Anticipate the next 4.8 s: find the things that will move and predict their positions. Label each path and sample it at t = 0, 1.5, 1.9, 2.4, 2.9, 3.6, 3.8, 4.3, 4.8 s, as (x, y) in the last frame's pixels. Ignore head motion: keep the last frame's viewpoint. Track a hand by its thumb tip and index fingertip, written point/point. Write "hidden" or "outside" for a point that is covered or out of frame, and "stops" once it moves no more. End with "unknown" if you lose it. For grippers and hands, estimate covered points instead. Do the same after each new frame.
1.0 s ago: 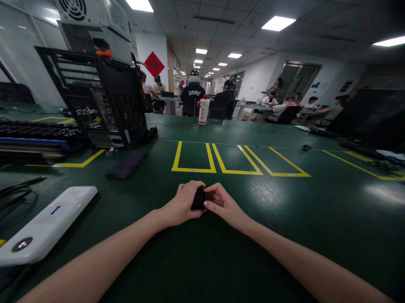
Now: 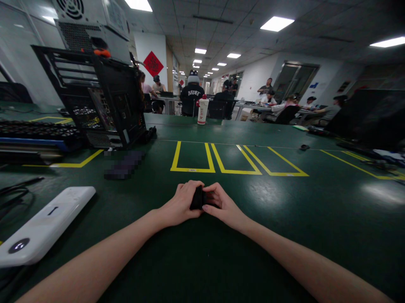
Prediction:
right hand: (204, 207)/(204, 194) (203, 207)/(201, 191) (209, 201)/(209, 186) (203, 202)/(204, 195) stops

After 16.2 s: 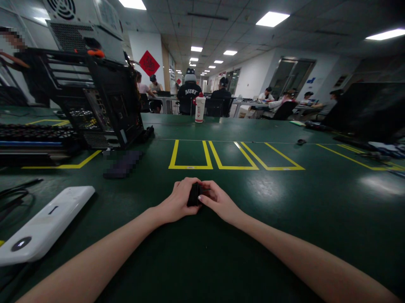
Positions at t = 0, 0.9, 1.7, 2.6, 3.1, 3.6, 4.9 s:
right hand: (201, 198)/(199, 187) (201, 200)/(200, 189) (204, 197)/(204, 186) (201, 199)/(199, 190) (202, 190)/(200, 192) (202, 193)/(201, 193) (202, 199)/(201, 194)

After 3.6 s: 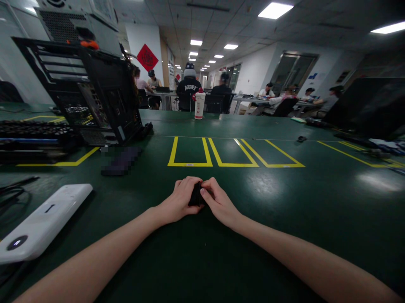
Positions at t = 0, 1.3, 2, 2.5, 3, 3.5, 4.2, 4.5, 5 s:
right hand: (202, 191)/(200, 191) (202, 197)/(200, 192) (202, 197)/(200, 191) (201, 193)/(200, 186) (202, 194)/(201, 191) (202, 202)/(200, 192) (203, 196)/(201, 192) stops

